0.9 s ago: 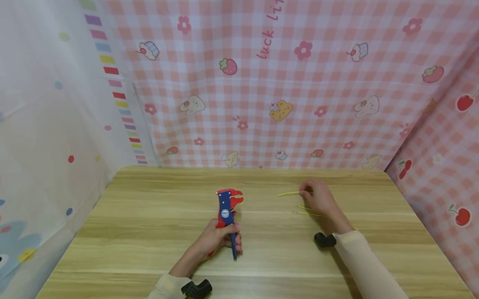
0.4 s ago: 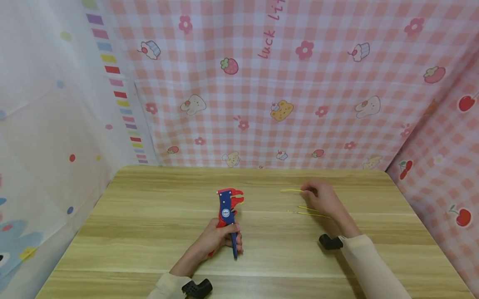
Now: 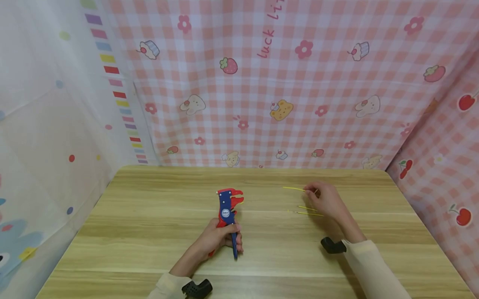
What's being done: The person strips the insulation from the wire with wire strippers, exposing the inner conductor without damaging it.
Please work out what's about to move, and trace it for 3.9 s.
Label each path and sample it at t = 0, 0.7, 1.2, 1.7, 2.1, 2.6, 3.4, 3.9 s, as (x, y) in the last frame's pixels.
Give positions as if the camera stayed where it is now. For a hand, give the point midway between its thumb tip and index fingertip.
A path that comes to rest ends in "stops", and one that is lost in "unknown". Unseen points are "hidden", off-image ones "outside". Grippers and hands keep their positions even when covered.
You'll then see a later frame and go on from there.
red and blue wire stripper: (227, 216) (227, 216) (232, 218) (235, 220) (237, 223) (240, 225) stops
yellow wire: (305, 190) (298, 201) (295, 206) (290, 209) (286, 210) (284, 211) stops
left hand: (240, 223) (241, 224) (245, 227) (248, 230) (250, 232) (253, 236) (253, 239) (250, 241)
right hand: (302, 189) (294, 200) (290, 205) (286, 208) (283, 210) (281, 210) stops

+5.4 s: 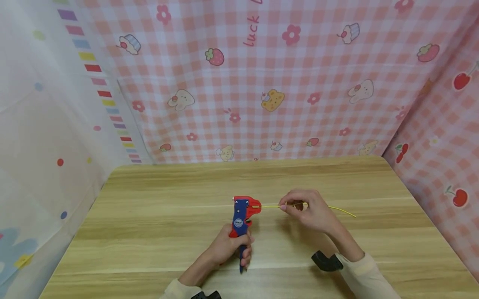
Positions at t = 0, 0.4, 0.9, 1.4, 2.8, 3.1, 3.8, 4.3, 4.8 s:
red and blue wire stripper: (239, 224) (236, 222) (237, 222) (233, 219) (224, 211) (220, 208) (207, 200) (198, 198) (195, 200)
yellow wire: (280, 207) (277, 205) (279, 205) (291, 197) (311, 189) (314, 189) (314, 193) stops
left hand: (250, 236) (247, 232) (248, 232) (247, 227) (239, 216) (235, 214) (220, 204) (210, 201) (202, 205)
right hand: (277, 205) (275, 205) (277, 205) (288, 197) (305, 187) (309, 188) (312, 191) stops

